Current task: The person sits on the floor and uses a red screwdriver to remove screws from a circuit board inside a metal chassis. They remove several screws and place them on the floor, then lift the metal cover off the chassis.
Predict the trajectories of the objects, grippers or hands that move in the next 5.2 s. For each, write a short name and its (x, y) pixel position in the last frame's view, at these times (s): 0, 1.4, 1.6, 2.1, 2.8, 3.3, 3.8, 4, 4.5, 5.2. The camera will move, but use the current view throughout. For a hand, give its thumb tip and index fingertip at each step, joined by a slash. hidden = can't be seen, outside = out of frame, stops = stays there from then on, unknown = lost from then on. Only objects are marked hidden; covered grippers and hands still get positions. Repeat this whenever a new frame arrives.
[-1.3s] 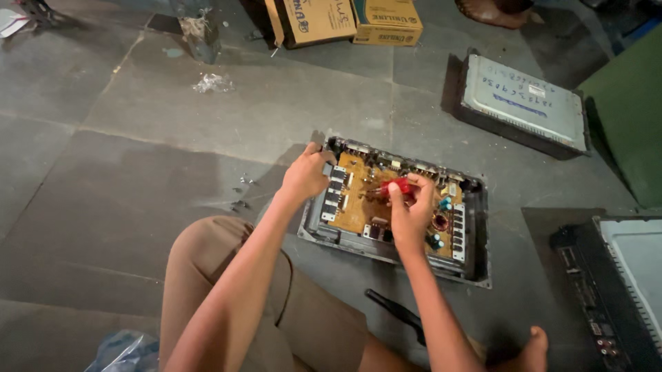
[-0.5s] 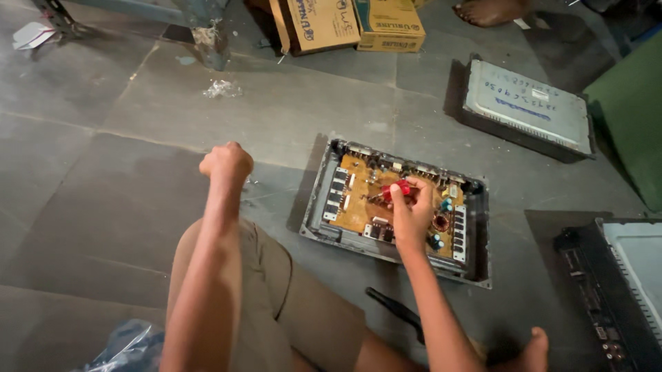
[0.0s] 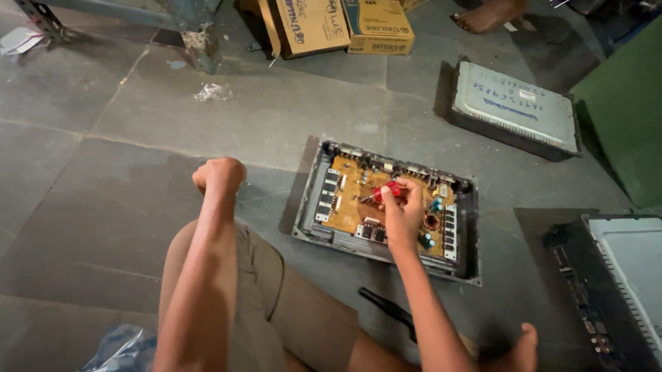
red-handled screwdriver: (386, 191) (370, 182) (365, 185) (355, 192) (395, 181) (403, 179) (397, 180) (382, 184) (371, 184) (368, 184)
left hand: (232, 176)/(228, 174) (334, 192)/(337, 183) (334, 195)/(337, 185) (325, 195)/(333, 190) (320, 214)/(321, 203) (321, 228)/(317, 218) (318, 221)/(312, 213) (322, 195)/(312, 193) (333, 187)/(332, 190) (336, 185)/(339, 186)
right hand: (385, 189)/(395, 182) (369, 185)/(376, 168) (365, 187)/(370, 170) (354, 196)/(360, 174) (394, 183)/(402, 166) (399, 181)/(409, 164) (393, 182)/(402, 166) (378, 186)/(385, 169) (372, 185)/(378, 170) (370, 187)/(376, 173)

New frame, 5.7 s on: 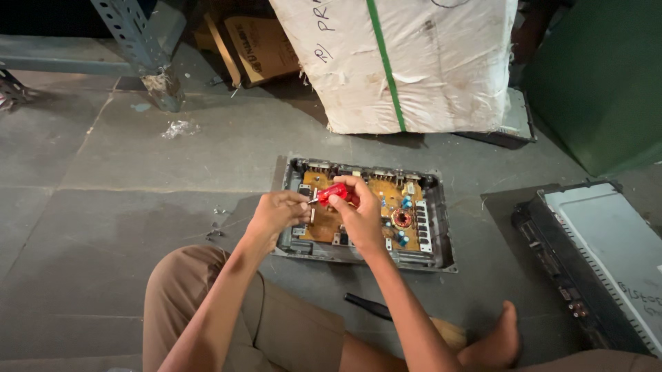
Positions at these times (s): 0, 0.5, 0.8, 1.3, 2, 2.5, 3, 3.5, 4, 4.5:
red-handled screwdriver: (329, 194) (327, 199) (320, 204) (316, 211) (310, 215) (299, 213) (292, 212) stops
left hand: (306, 204)/(308, 201) (301, 213)/(305, 205) (297, 218)/(300, 208) (295, 222)/(297, 216) (295, 217)/(294, 211) (293, 223)/(295, 208) (292, 223)/(294, 208) (291, 217)/(294, 198) (298, 223)/(292, 201) (294, 222)/(295, 203)
right hand: (333, 198)/(334, 182) (326, 203)/(327, 185) (315, 207)/(317, 189) (312, 213)/(315, 197) (306, 217)/(307, 198) (292, 217)/(302, 203) (307, 225)/(298, 201) (309, 222)/(298, 202) (299, 216)/(294, 202) (302, 217)/(297, 205)

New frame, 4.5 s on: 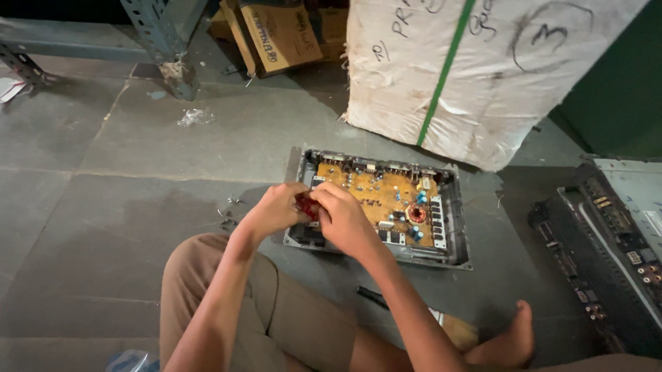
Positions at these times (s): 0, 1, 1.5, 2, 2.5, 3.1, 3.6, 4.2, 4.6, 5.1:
left hand: (307, 214)/(308, 194) (307, 215)/(306, 195) (310, 218)/(308, 188) (310, 212)/(305, 186) (306, 209)/(303, 188) (301, 213)/(301, 180) (302, 213)/(300, 177) (303, 212)/(303, 178) (300, 213)/(300, 178) (303, 211)/(300, 183)
right hand: (316, 209)/(312, 197) (317, 205)/(306, 191) (312, 213)/(311, 202) (314, 206)/(311, 190) (318, 213)/(306, 196) (310, 217)/(307, 203) (308, 208)/(302, 191) (307, 211)/(307, 197) (303, 210)/(307, 198) (300, 210)/(304, 188)

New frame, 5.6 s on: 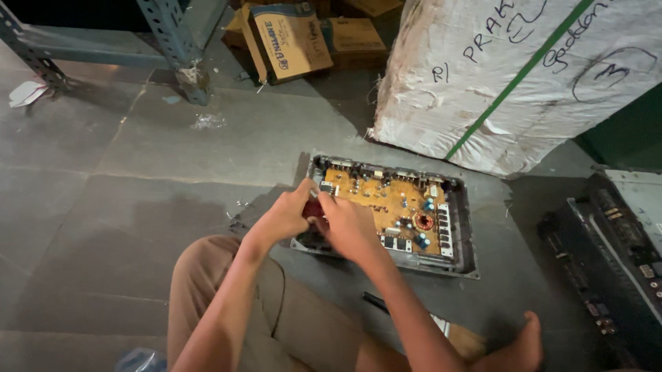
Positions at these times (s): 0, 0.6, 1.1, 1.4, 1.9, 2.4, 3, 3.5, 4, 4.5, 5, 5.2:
red-handled screwdriver: (313, 209) (310, 210) (312, 212) (311, 212) (323, 207) (353, 196) (359, 182) (359, 172) (360, 172) (359, 174) (349, 176) (350, 178)
small metal screw: hidden hidden hidden hidden hidden (316, 182) (337, 186) (335, 173) (335, 174) (334, 175) stops
left hand: (313, 218)/(314, 191) (306, 214)/(310, 189) (229, 190)/(226, 192) (229, 193)/(227, 196) (260, 182)/(248, 180) (318, 180)/(316, 176) (334, 184)/(334, 183) (330, 169)/(333, 173) stops
right hand: (312, 219)/(321, 200) (310, 219)/(321, 208) (306, 218)/(314, 207) (305, 218)/(317, 207) (316, 208)/(334, 206) (361, 191)/(360, 186) (369, 180)/(363, 173) (368, 174)/(363, 163) (370, 173)/(365, 164) (367, 176)/(364, 167) (356, 187)/(354, 170) (355, 188)/(353, 170)

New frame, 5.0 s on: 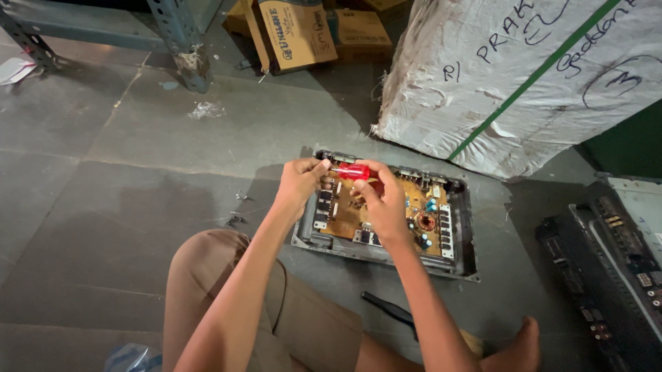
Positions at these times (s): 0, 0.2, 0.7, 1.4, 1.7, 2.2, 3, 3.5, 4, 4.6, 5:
red-handled screwdriver: (351, 172) (352, 173) (359, 173) (356, 174) (356, 173) (354, 173) (349, 169) (338, 163) (333, 157) stops
left hand: (328, 163)/(331, 172) (329, 162)/(334, 173) (330, 165)/(335, 174) (328, 165)/(336, 168) (327, 164)/(335, 169) (327, 162)/(331, 171) (322, 171)/(327, 166) (317, 174)/(323, 165) stops
right hand: (357, 183)/(357, 165) (357, 184)/(356, 165) (365, 178)/(366, 167) (362, 180)/(364, 169) (362, 180)/(365, 169) (361, 180)/(364, 168) (353, 173)/(357, 159) (339, 166)/(344, 152) (333, 159)/(338, 147) stops

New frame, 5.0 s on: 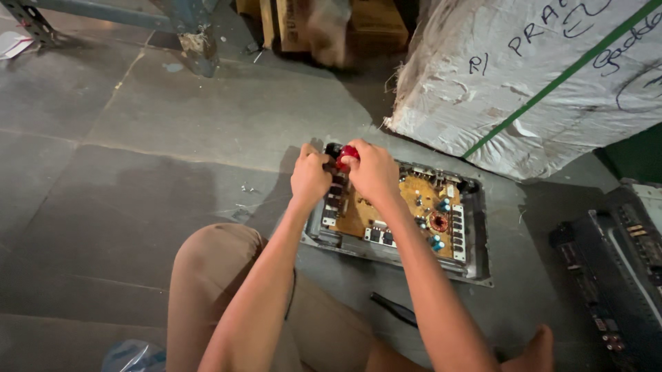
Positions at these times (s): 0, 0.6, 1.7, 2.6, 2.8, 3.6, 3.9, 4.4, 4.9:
left hand: (325, 172)/(332, 162) (330, 166)/(325, 149) (336, 173)/(339, 157) (339, 173)/(339, 142) (336, 172)/(337, 132) (335, 174)/(338, 136) stops
right hand: (345, 158)/(349, 148) (340, 160)/(350, 151) (339, 165)/(361, 163) (343, 169)/(351, 150) (345, 165)/(347, 147) (336, 171)/(359, 154) (348, 167)/(351, 148) (344, 168)/(347, 151) (345, 168)/(355, 156)

